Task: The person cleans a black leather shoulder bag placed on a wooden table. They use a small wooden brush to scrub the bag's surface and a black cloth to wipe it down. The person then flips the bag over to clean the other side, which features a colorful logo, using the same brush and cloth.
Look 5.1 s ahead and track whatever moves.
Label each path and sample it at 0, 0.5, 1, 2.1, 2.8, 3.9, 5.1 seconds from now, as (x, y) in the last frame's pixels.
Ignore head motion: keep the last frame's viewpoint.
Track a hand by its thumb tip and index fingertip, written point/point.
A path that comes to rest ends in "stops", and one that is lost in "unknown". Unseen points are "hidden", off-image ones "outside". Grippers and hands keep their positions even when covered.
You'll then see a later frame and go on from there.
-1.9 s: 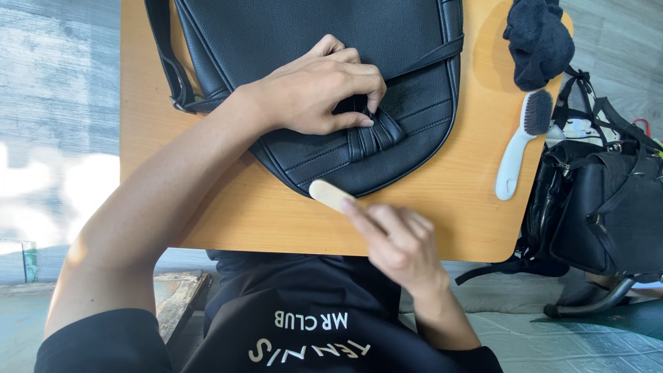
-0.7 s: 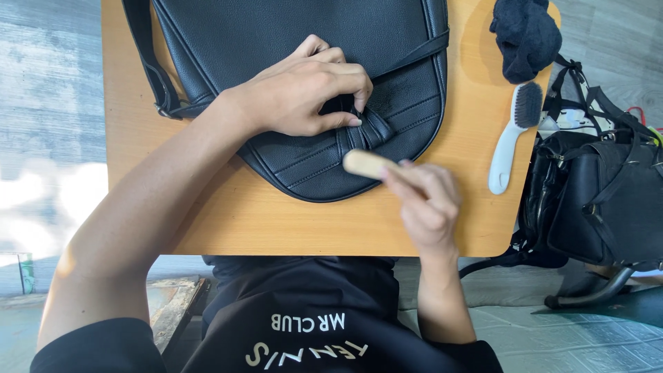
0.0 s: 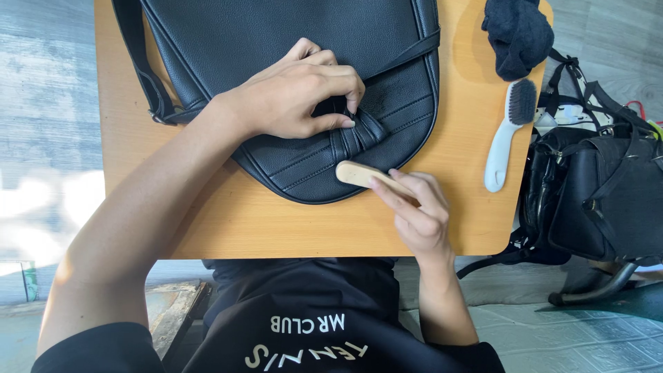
small wooden brush: (373, 179) (385, 170) (418, 152) (419, 141) (433, 150) (284, 250) (449, 165)
right hand: (401, 182)/(374, 181) (413, 178)/(388, 173) (445, 179)/(422, 156) (434, 166)/(417, 143) (439, 175)/(436, 151) (302, 262)/(297, 248) (501, 119)/(509, 107)

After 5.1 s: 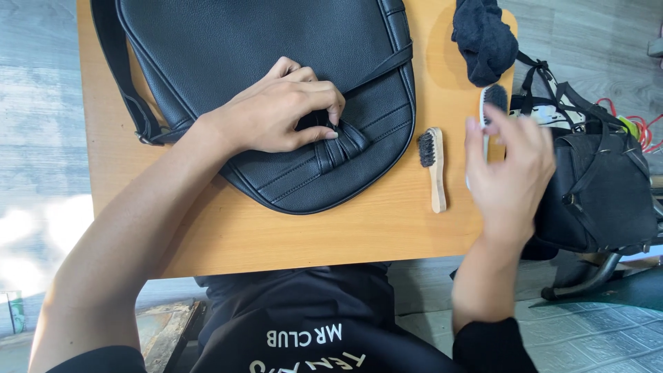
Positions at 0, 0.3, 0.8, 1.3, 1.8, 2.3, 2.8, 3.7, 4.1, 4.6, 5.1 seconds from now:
black cloth: (484, 40) (476, 30) (445, 150) (391, 153) (334, 194) (349, 193) (336, 191) (293, 210) (288, 213) (364, 175) (364, 168)
right hand: (476, 122)/(482, 111) (454, 48)/outside (464, 137)/(464, 117) (385, 165)/(387, 130) (327, 199)/(325, 181) (345, 193)/(344, 174) (332, 190)/(335, 176) (292, 216)/(287, 210) (287, 218)/(289, 214) (371, 171)/(366, 169) (364, 171)/(364, 163)

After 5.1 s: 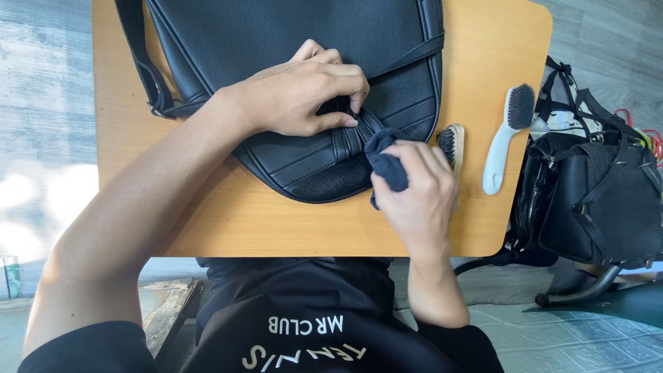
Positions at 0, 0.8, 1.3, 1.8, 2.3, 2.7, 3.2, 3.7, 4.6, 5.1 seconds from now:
black cloth: (385, 163) (287, 210) (338, 217) (315, 216) (418, 165) (424, 152) (409, 160) (364, 198) (376, 187) (413, 159)
right hand: (384, 165)/(385, 157) (294, 212)/(284, 208) (343, 210)/(341, 215) (322, 215)/(316, 212) (423, 162)/(421, 150) (430, 142)/(425, 132) (412, 154)/(406, 141) (365, 203)/(360, 197) (383, 183)/(375, 172) (417, 151)/(414, 138)

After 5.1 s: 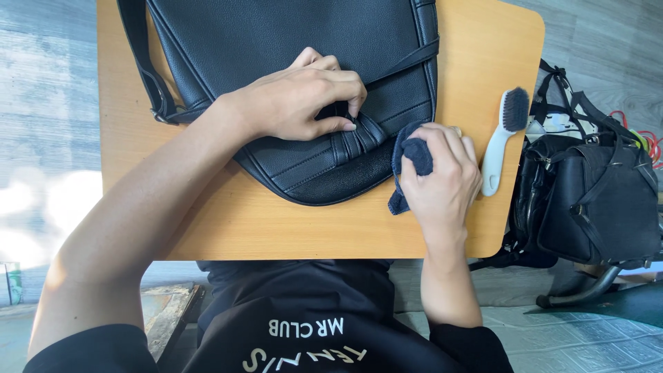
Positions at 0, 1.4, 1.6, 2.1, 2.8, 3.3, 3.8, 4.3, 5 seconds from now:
black cloth: (411, 162) (339, 202) (375, 190) (330, 207) (366, 184) (303, 216) (318, 217) (423, 166) (413, 170)
right hand: (415, 154)/(412, 141) (343, 206)/(335, 204) (383, 186)/(376, 176) (328, 209)/(329, 209) (368, 190)/(364, 179) (312, 220)/(299, 221) (322, 220)/(319, 219) (424, 159)/(423, 150) (412, 166)/(408, 161)

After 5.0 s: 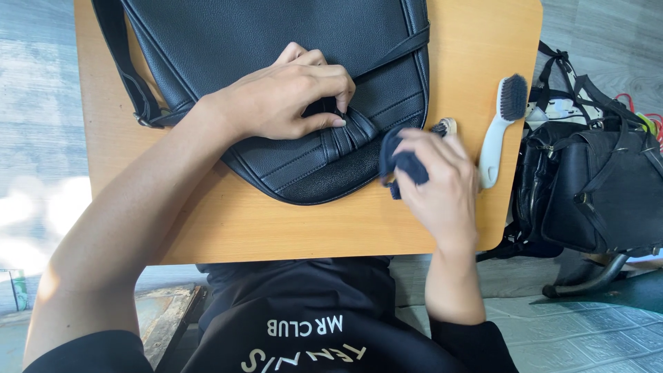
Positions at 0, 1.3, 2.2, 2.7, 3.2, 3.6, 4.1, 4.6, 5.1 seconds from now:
black cloth: (403, 165) (383, 177) (351, 199) (381, 166) (347, 192) (562, 138) (460, 43) (477, 47) (477, 47)
left hand: (345, 126)/(338, 112) (341, 126)/(336, 112) (341, 126)/(335, 113) (340, 127)/(335, 113) (341, 125)/(336, 113) (345, 128)/(337, 112) (352, 136)/(347, 110) (385, 169)/(394, 162) (379, 182)/(386, 134)
right hand: (402, 161)/(398, 156) (390, 168)/(384, 156) (359, 197)/(350, 193) (381, 171)/(373, 163) (356, 188)/(345, 188) (614, 113)/(632, 120) (437, 61)/(452, 18) (488, 161)/(496, 152) (443, 176)/(443, 173)

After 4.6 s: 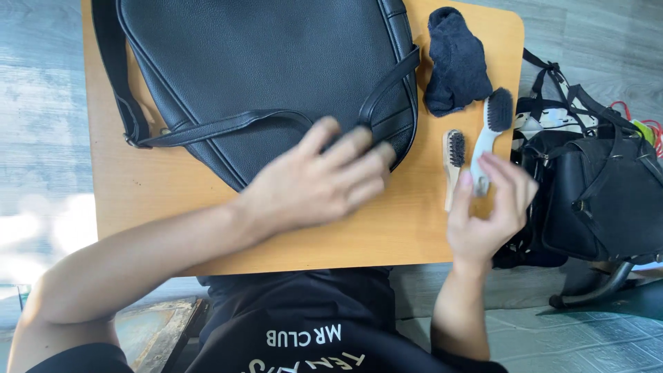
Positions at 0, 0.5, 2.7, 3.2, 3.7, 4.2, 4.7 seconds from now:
black leather shoulder bag: (267, 64) (269, 63) hidden (252, 60) (273, 74) (277, 79) (276, 81)
left hand: (369, 180)/(379, 173) (370, 192)/(373, 147) unknown
right hand: (470, 170)/(479, 161) (430, 186)/(430, 183) (436, 182)/(436, 175) stops

